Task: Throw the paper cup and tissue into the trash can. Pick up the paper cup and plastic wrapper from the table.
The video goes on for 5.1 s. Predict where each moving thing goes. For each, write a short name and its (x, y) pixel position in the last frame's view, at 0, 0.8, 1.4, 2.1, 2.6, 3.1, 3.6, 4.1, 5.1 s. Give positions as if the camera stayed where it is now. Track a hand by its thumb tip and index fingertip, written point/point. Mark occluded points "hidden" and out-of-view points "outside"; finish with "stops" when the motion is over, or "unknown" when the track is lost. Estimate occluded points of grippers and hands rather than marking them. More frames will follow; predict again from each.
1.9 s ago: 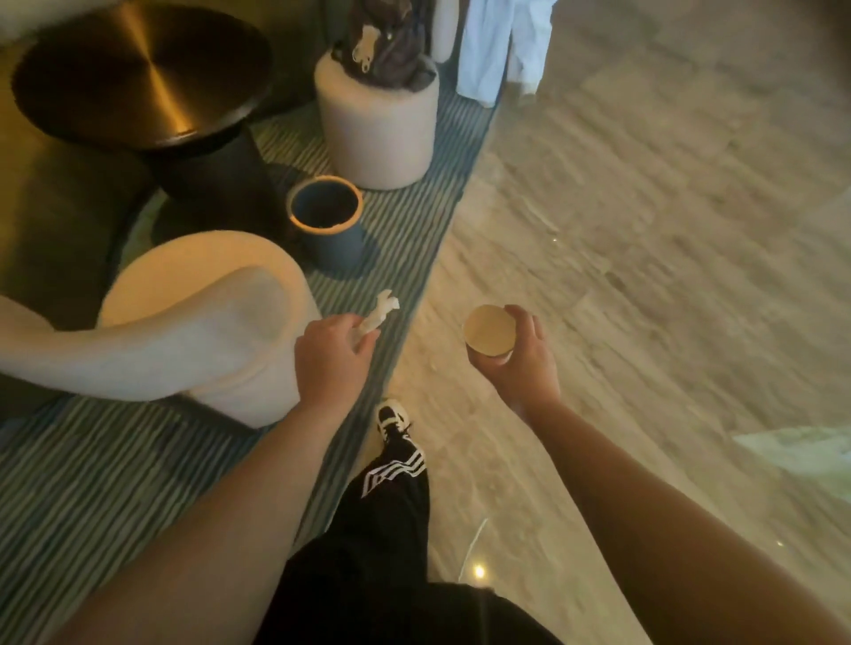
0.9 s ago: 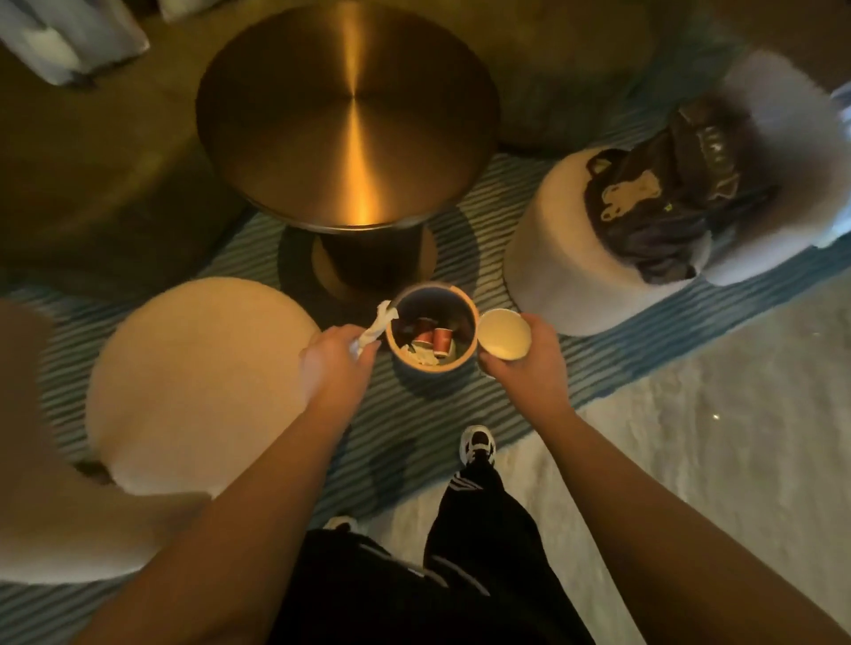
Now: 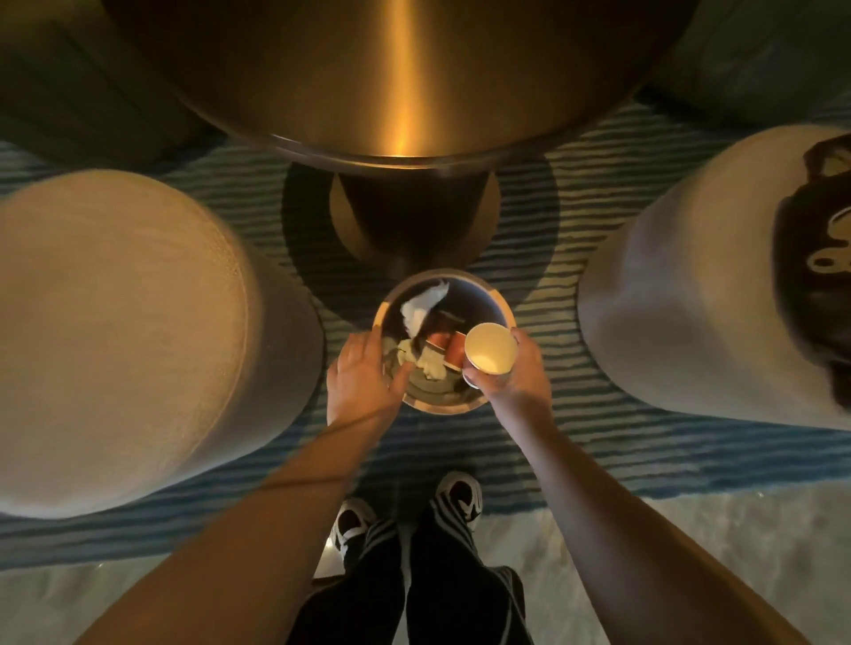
left hand: (411, 359)/(380, 322) outside unknown
right hand: (463, 369)/(507, 328) (84, 436)/(189, 246) unknown

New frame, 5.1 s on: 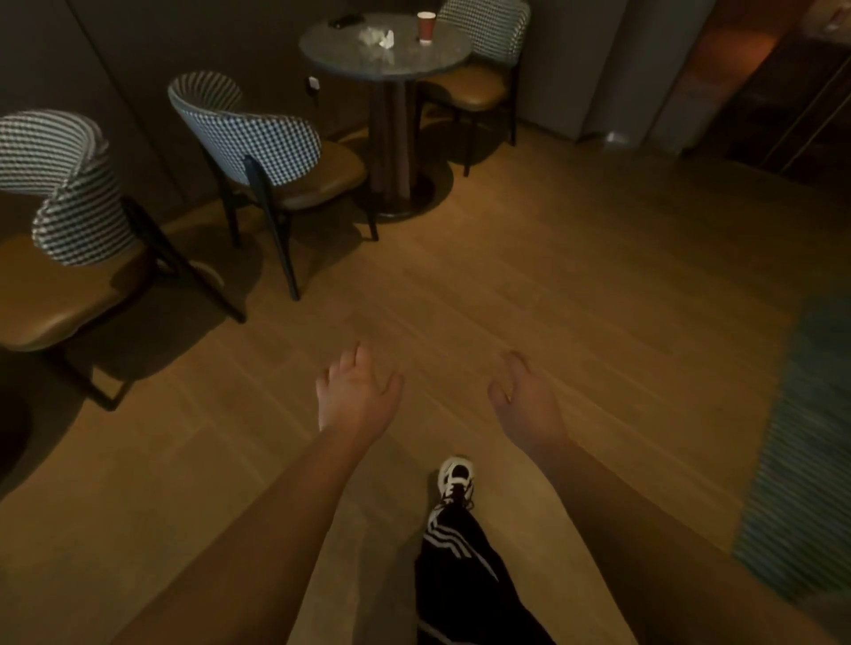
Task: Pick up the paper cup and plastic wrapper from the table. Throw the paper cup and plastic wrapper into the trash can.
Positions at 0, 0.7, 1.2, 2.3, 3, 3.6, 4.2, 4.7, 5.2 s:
red paper cup: (425, 27) (425, 27) (425, 27) (423, 30) (415, 33) (415, 33) (437, 15) (499, 31) (535, 89)
clear plastic wrapper with crumpled white paper: (376, 37) (376, 37) (376, 37) (376, 37) (376, 36) (381, 47) (399, 13) (478, 19) (545, 73)
left hand: (397, 368)/(363, 340) (398, 126)/(377, 118) (381, 46)/(367, 42) (396, 41)/(386, 33) (369, 21)/(366, 20) (380, 36)/(377, 33) (404, 5)/(401, 9) (473, 10)/(466, 6) (533, 57)/(529, 53)
right hand: (491, 377)/(503, 350) (451, 135)/(457, 128) (424, 58)/(430, 53) (416, 24)/(426, 12) (408, 27)/(416, 15) (408, 27)/(415, 15) (427, 7)/outside (485, 20)/(509, 11) (524, 66)/(547, 68)

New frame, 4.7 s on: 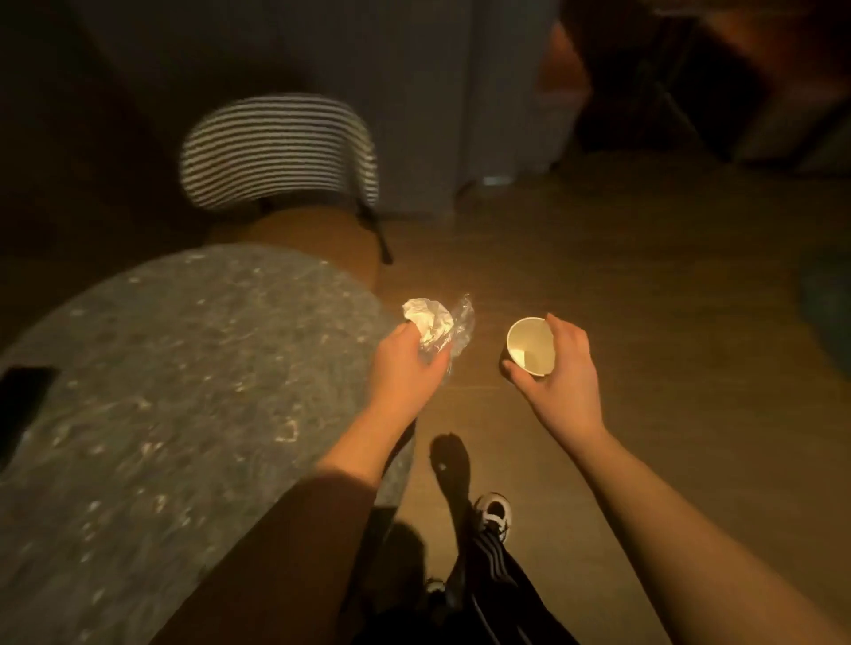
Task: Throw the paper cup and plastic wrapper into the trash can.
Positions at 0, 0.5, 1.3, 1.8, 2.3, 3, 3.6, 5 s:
red paper cup: (529, 347) outside hidden hidden hidden hidden hidden hidden
clear plastic wrapper with crumpled white paper: (439, 324) outside outside hidden hidden hidden hidden hidden
left hand: (445, 341)/(427, 349) outside unknown
right hand: (504, 361)/(547, 311) outside unknown

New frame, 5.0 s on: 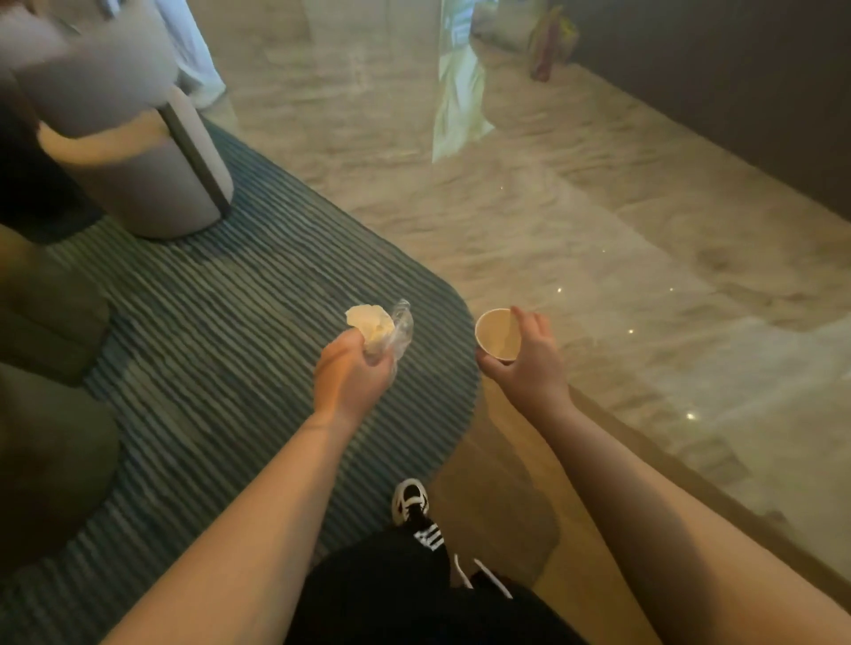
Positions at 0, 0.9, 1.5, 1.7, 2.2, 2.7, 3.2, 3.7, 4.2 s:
red paper cup: (497, 336) (479, 49) outside outside outside outside outside outside outside
clear plastic wrapper with crumpled white paper: (380, 328) (407, 50) outside outside outside outside outside outside (30, 2)
left hand: (392, 339)/(377, 355) (419, 53)/(411, 58) outside outside outside outside outside outside (40, 5)/(43, 10)
right hand: (476, 350)/(510, 304) (467, 55)/(483, 32) outside outside outside outside outside outside outside

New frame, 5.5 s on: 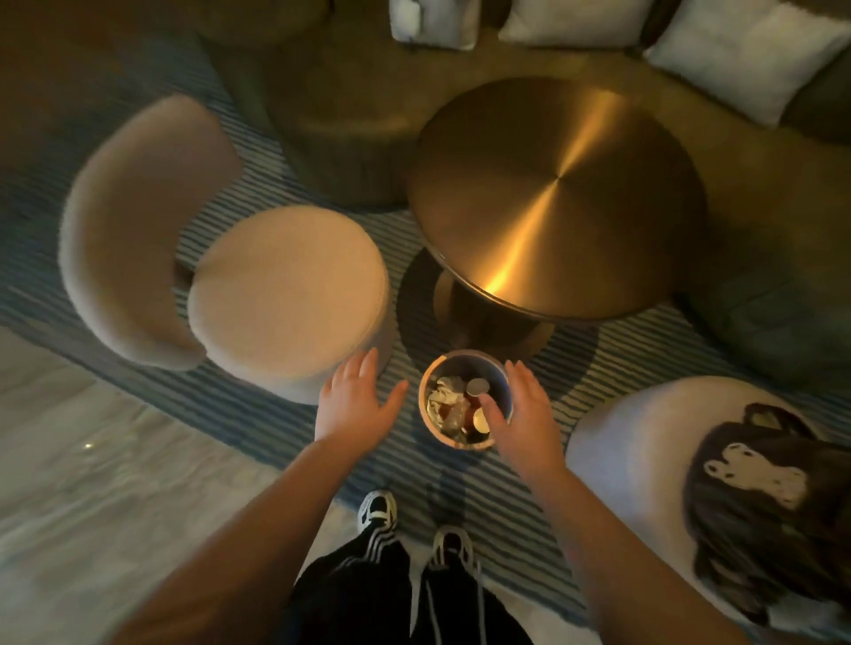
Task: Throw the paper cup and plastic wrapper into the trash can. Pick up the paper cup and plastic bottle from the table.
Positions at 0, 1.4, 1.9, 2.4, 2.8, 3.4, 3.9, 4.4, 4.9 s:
left hand: (403, 375)/(373, 342) outside outside outside outside outside outside outside outside
right hand: (484, 391)/(508, 357) outside outside outside outside outside outside outside outside

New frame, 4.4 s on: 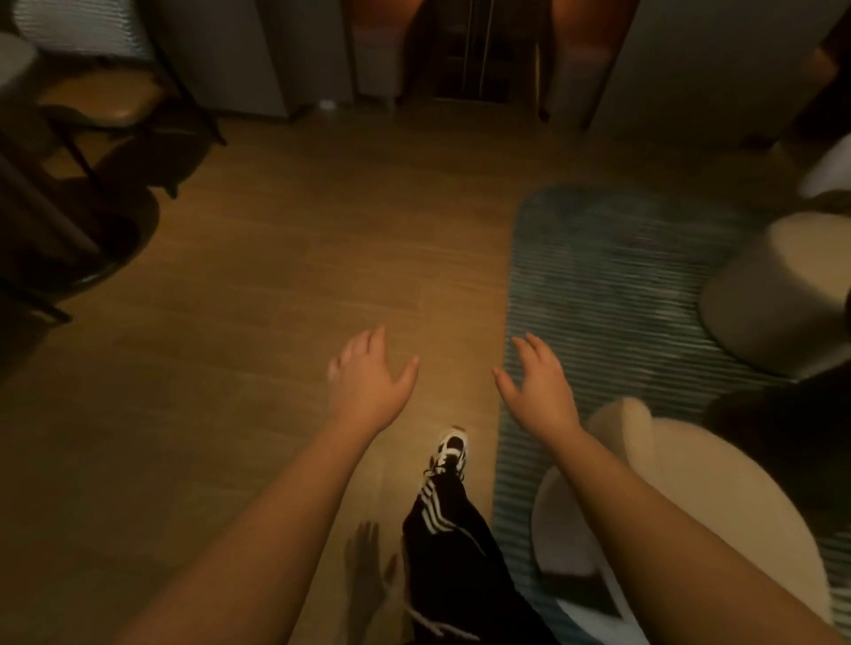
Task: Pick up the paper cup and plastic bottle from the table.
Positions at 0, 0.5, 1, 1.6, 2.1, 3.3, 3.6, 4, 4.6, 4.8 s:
left hand: (414, 354)/(380, 321) (442, 118)/(418, 107) (440, 28)/(424, 22) outside outside outside outside outside outside outside
right hand: (495, 366)/(517, 335) (497, 130)/(512, 117) (480, 38)/(492, 31) outside outside outside outside outside outside outside

